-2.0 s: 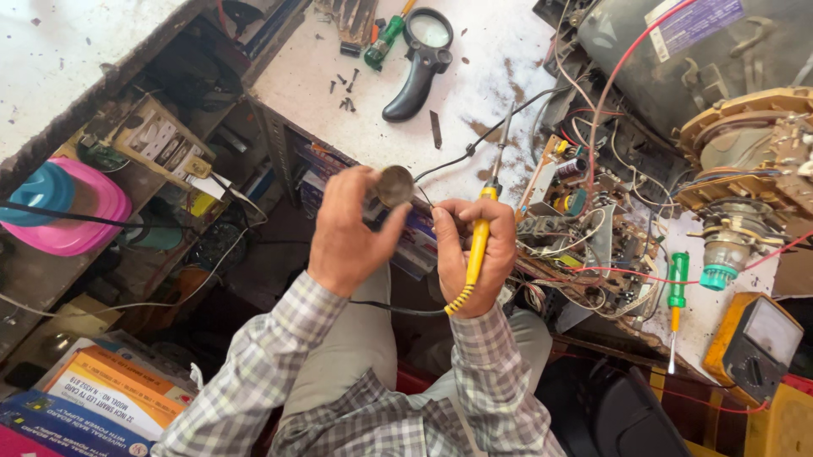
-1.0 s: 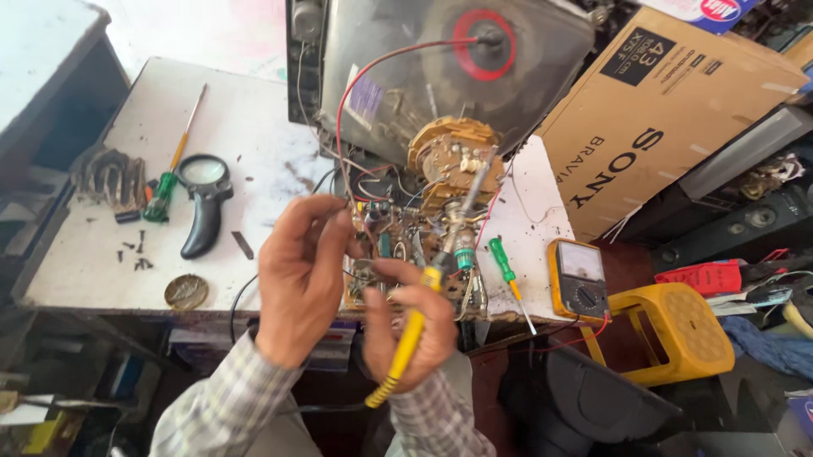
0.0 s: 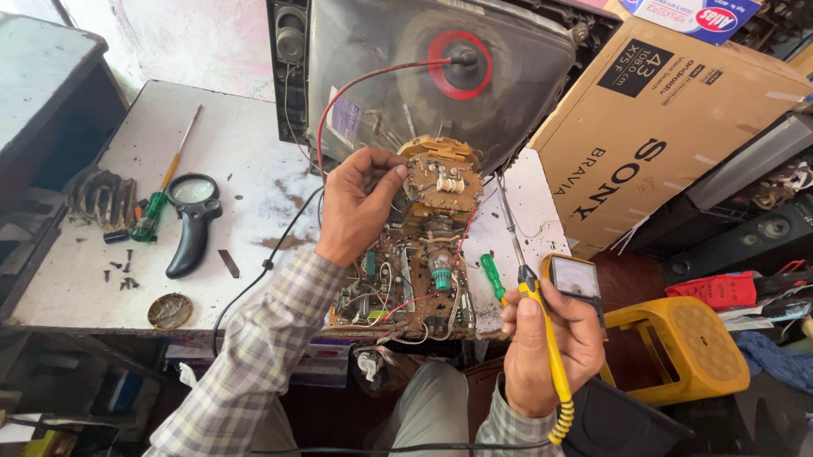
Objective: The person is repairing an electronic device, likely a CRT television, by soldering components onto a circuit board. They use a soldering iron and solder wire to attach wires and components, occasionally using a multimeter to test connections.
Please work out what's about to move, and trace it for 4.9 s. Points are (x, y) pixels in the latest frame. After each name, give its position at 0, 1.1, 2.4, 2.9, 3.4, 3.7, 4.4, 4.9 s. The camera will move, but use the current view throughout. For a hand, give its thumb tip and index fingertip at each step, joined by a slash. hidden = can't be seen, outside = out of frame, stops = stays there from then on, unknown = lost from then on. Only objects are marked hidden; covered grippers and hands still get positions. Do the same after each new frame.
yellow soldering iron: (530, 292) (477, 247) (477, 241) (480, 236) (475, 233) (472, 231) (468, 231) (462, 231)
right hand: (532, 304)/(544, 291) (478, 249)/(485, 233) (482, 243)/(485, 230) (479, 242)/(484, 227) (471, 240)/(476, 225) (472, 241)/(475, 226) (464, 240)/(471, 228) (458, 240)/(467, 227)

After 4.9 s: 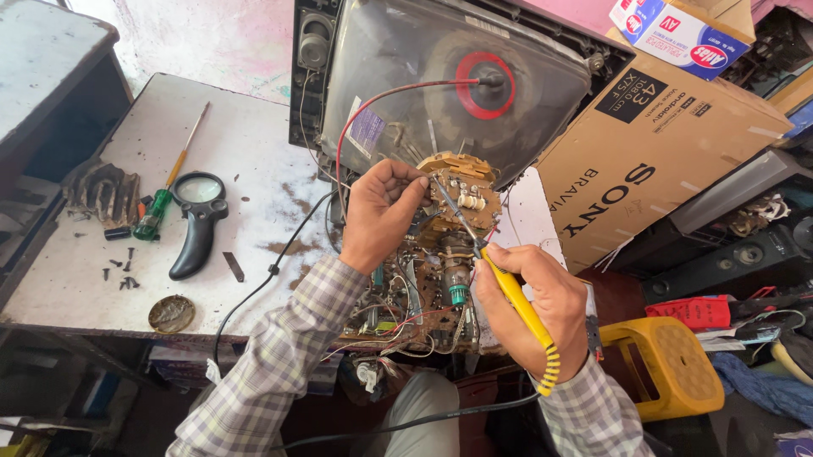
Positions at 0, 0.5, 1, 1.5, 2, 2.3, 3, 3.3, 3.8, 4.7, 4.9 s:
yellow soldering iron: (489, 256) (485, 256) (477, 260) (534, 295) (478, 310) (397, 316) (306, 364) (243, 375) (243, 316) (237, 294) (245, 292)
small round flux tin: (171, 314) (171, 314) (171, 314) (171, 314) (171, 314) (171, 314) (171, 314) (171, 314) (171, 314) (195, 335) (198, 337)
thin grey wire: (429, 175) (429, 174) (429, 175) (425, 180) (364, 278) (357, 341) (248, 391) (216, 398) (201, 336) (203, 322) (209, 324)
left hand: (423, 182)/(421, 180) (423, 181)/(421, 179) (423, 182)/(420, 180) (417, 184)/(416, 182) (356, 283)/(356, 286) (345, 336)/(349, 340) (219, 397)/(221, 383) (205, 399)/(206, 388) (178, 328)/(116, 305) (208, 352)/(172, 319) (210, 355)/(172, 322)
right hand: (484, 264)/(493, 253) (475, 264)/(492, 259) (468, 268)/(484, 264) (540, 303)/(549, 292) (436, 332)/(445, 318) (363, 340)/(365, 326) (286, 391)/(284, 376) (216, 414)/(214, 402) (208, 345)/(214, 337) (213, 319)/(217, 313) (219, 320)/(230, 314)

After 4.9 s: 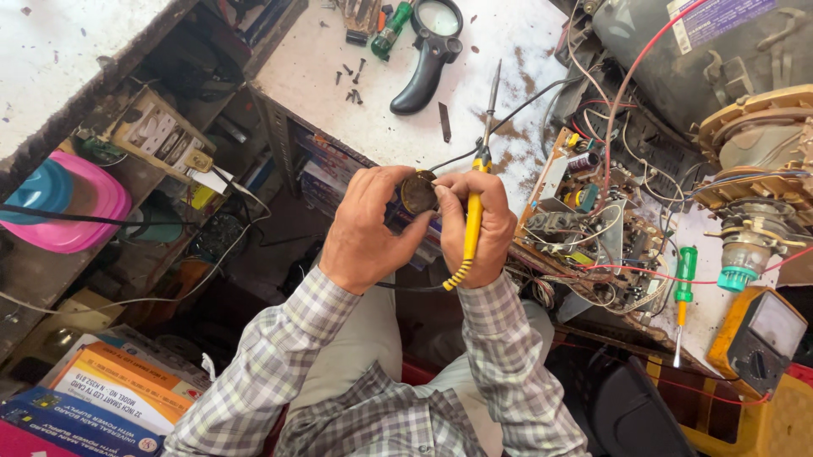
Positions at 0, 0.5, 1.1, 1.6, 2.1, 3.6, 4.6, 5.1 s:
yellow soldering iron: (480, 170) (495, 177) (492, 186) (492, 192) (512, 204) (515, 223) outside hidden
small round flux tin: (418, 193) (421, 193) (426, 199) (427, 204) (406, 181) (378, 148) stops
thin grey wire: (433, 185) (442, 191) (443, 191) (442, 196) (450, 200) (461, 203) (502, 280) (562, 321)
left hand: (426, 216)/(411, 170) (428, 218)/(409, 170) (431, 223)/(423, 179) (428, 228)/(425, 184) (420, 204)/(397, 163) (422, 202)/(411, 185) (480, 254)/(479, 248) (557, 292)/(560, 289)
right hand: (442, 185)/(458, 186) (448, 191)/(471, 194) (443, 198)/(467, 202) (442, 203)/(466, 207) (458, 212)/(487, 215) (460, 216)/(484, 229) outside outside

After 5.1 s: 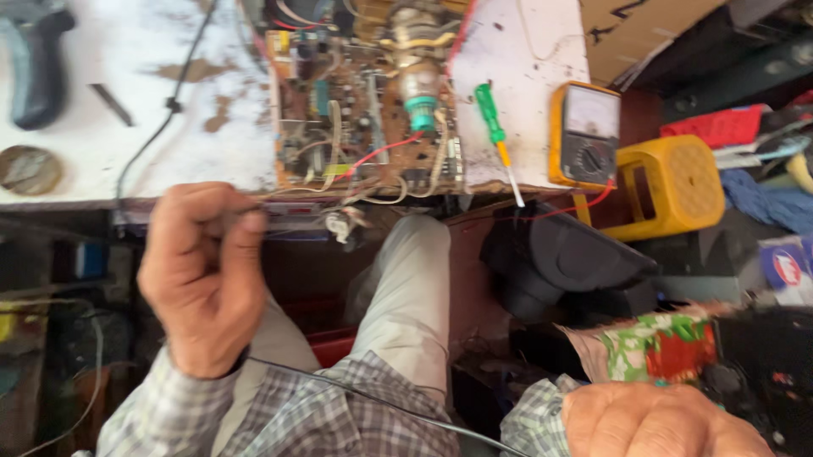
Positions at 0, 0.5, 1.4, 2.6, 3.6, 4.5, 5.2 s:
yellow soldering iron: hidden hidden (607, 245) (584, 211) (588, 224) (563, 235) (570, 204)
thin grey wire: (280, 237) (264, 238) (230, 242) (241, 243) stops
left hand: (254, 210)/(244, 207) (230, 218)/(219, 216) (172, 227)/(174, 231) (175, 206)/(182, 218) (172, 211)/(182, 228) (176, 218)/(189, 240) (167, 218)/(185, 245)

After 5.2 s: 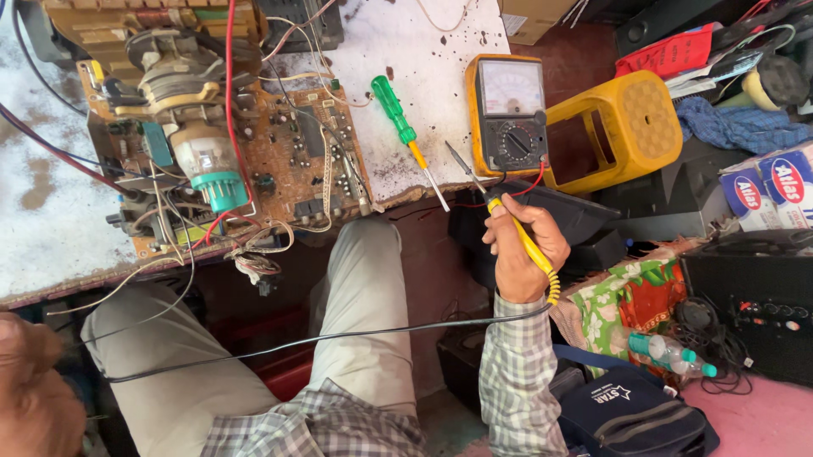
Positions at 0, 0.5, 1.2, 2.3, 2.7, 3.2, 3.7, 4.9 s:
yellow soldering iron: (497, 208) (517, 217) (506, 321) (342, 394) (336, 397) (328, 399) (329, 400) (462, 275)
thin grey wire: (127, 326) (129, 327) hidden (197, 277) (194, 277) (184, 276) (183, 273) outside
left hand: (10, 325)/(48, 347) (36, 322)/(61, 338) (196, 281)/(180, 285) (192, 287)/(182, 288) (189, 289)/(179, 288) (181, 289)/(172, 288) (179, 286)/(174, 287) outside
right hand: (500, 210)/(502, 199) (530, 216)/(527, 214) (528, 325)/(511, 304) (349, 395)/(352, 381) (344, 397)/(349, 384) (336, 399)/(339, 386) (337, 402)/(340, 389) (477, 293)/(491, 280)

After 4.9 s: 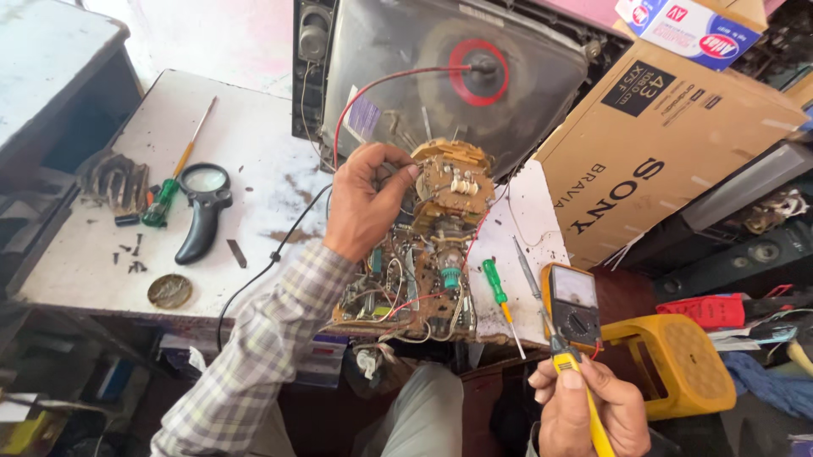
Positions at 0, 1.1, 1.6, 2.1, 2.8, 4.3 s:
yellow soldering iron: (565, 364) (490, 253) (479, 240) (472, 233) (461, 223) (453, 223)
right hand: (575, 377)/(584, 370) (494, 265)/(503, 249) (485, 249)/(490, 234) (475, 242)/(480, 227) (455, 237)/(462, 220) (448, 231)/(462, 223)

